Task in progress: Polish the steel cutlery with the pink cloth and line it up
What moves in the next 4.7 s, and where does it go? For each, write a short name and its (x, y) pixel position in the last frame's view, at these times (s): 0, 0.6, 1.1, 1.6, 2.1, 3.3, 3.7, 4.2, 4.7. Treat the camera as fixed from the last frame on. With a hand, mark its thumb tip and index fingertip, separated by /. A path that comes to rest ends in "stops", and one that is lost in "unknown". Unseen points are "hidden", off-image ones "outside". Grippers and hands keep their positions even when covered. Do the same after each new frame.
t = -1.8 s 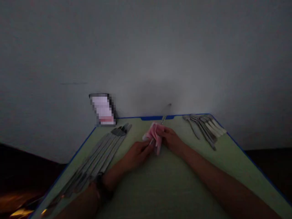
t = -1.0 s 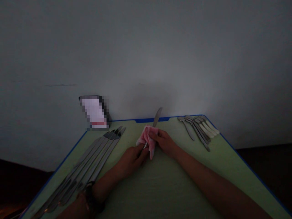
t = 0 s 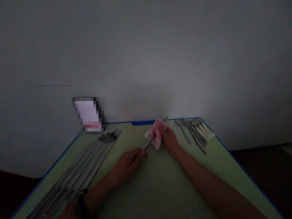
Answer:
pink cloth: (156, 132) (168, 128) (166, 128) (152, 135) (156, 133) (149, 142) stops
left hand: (144, 152)/(146, 159) (146, 158)/(140, 168) (146, 157)/(139, 167) (146, 155)/(142, 163) (146, 156)/(143, 165) (146, 155)/(143, 163) (146, 155)/(143, 163) (146, 154)/(142, 166) (146, 155)/(142, 166)
right hand: (160, 125)/(157, 130) (176, 119)/(169, 124) (172, 120)/(165, 125) (159, 126)/(152, 134) (159, 126)/(153, 132) (148, 142)/(146, 142) stops

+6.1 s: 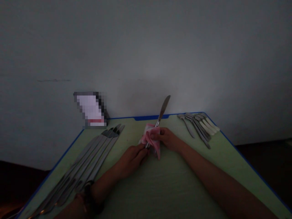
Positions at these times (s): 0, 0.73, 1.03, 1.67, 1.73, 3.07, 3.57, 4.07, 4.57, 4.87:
pink cloth: (151, 137) (152, 138) (152, 136) (152, 133) (153, 131) (167, 122) (162, 126) (167, 128) (165, 131) (165, 130)
steel table knife: (154, 130) (155, 129) (155, 129) (152, 134) (153, 134) (160, 134) (155, 135) (164, 133) stops
left hand: (148, 150)/(145, 160) (149, 150)/(146, 159) (150, 149)/(145, 161) (149, 147)/(151, 148) (149, 147)/(150, 149) (149, 149)/(152, 152) (148, 148)/(148, 147) (150, 151)/(147, 158) (150, 158)/(152, 155) (151, 156)/(151, 154)

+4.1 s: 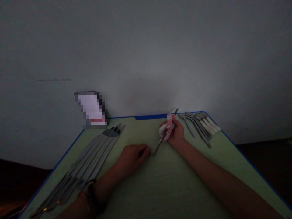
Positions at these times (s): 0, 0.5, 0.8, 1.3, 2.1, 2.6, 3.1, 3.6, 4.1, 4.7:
pink cloth: (168, 127) (166, 130) (166, 130) (166, 127) (163, 130) (157, 128) (148, 135) (153, 132) (150, 136) (150, 136)
steel table knife: (165, 133) (163, 133) (164, 133) (162, 131) (161, 133) (157, 130) (154, 128) (156, 129) (154, 131) (153, 133)
left hand: (151, 150)/(148, 157) (151, 157)/(153, 154) (152, 155)/(152, 153) (151, 149)/(155, 146) (153, 152)/(154, 148) (150, 147)/(149, 152) (148, 143)/(148, 149) (148, 147)/(146, 148) (148, 149)/(147, 153) (148, 150)/(149, 145)
right hand: (172, 117)/(170, 121) (169, 120)/(169, 124) (169, 120)/(169, 124) (170, 119)/(168, 121) (167, 121)/(165, 122) (159, 122)/(154, 125) (148, 136)/(147, 132) (154, 127)/(152, 127) (152, 132)/(150, 133) (153, 131)/(150, 133)

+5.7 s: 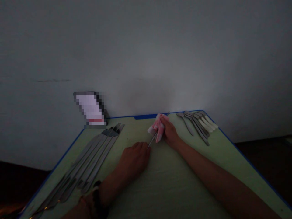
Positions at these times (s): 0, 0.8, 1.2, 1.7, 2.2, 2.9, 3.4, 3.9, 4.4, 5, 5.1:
pink cloth: (158, 127) (159, 126) (158, 126) (167, 125) (164, 124) (158, 126) (163, 124) (156, 130) (151, 135) stops
steel table knife: (155, 136) (155, 137) (154, 137) (159, 138) (158, 136) (155, 136) (159, 137) (156, 131) (155, 127) (153, 128) (153, 129)
left hand: (149, 149)/(147, 153) (150, 150)/(147, 155) (150, 150)/(146, 156) (151, 152)/(147, 157) (151, 151)/(147, 157) (150, 150)/(146, 157) (153, 161)/(151, 160) (150, 152)/(150, 156) (148, 146)/(146, 155) (147, 145)/(145, 152) (147, 145)/(146, 152)
right hand: (162, 118)/(158, 122) (164, 118)/(158, 128) (164, 118)/(159, 125) (174, 114)/(168, 118) (170, 114)/(161, 123) (160, 120)/(157, 126) (168, 115)/(162, 121) (157, 125)/(155, 129) (151, 132)/(148, 135) (150, 134)/(147, 135) (149, 135)/(147, 135)

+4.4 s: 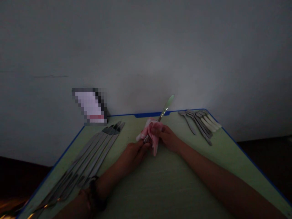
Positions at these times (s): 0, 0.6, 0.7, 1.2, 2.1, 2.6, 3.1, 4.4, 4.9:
pink cloth: (151, 133) (151, 134) (151, 135) (153, 136) (151, 136) (153, 132) (153, 133) (154, 131) (165, 122)
steel table knife: (156, 125) (154, 127) (154, 127) (158, 125) (154, 128) (155, 128) (155, 128) (154, 131) (158, 134)
left hand: (148, 145)/(147, 153) (148, 143)/(145, 150) (148, 144)/(146, 151) (150, 146)/(148, 154) (149, 145)/(146, 157) (151, 148)/(149, 154) (152, 149)/(148, 155) (151, 144)/(152, 147) (152, 149)/(149, 155)
right hand: (152, 131)/(149, 133) (151, 133)/(148, 133) (150, 134)/(148, 134) (149, 138)/(147, 138) (151, 130)/(148, 133) (152, 125)/(151, 129) (151, 127)/(150, 129) (155, 124)/(151, 127) (169, 113)/(167, 117)

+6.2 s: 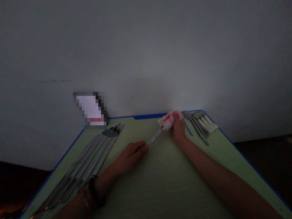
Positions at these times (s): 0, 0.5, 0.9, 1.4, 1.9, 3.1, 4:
pink cloth: (169, 120) (152, 136) (150, 140) (150, 138) (146, 133) (151, 129) (136, 147)
steel table knife: (159, 132) (145, 126) (144, 128) (170, 131) (180, 139) (183, 130) (183, 135)
left hand: (149, 147)/(146, 156) (143, 138)/(144, 145) (144, 138)/(145, 145) (152, 150)/(155, 154) (168, 131)/(170, 125) (175, 129)/(175, 120) (119, 142)/(120, 138)
right hand: (175, 113)/(169, 118) (152, 128)/(149, 126) (154, 129)/(152, 124) (168, 130)/(167, 138) (178, 136)/(179, 136) (184, 139)/(181, 132) (143, 146)/(139, 136)

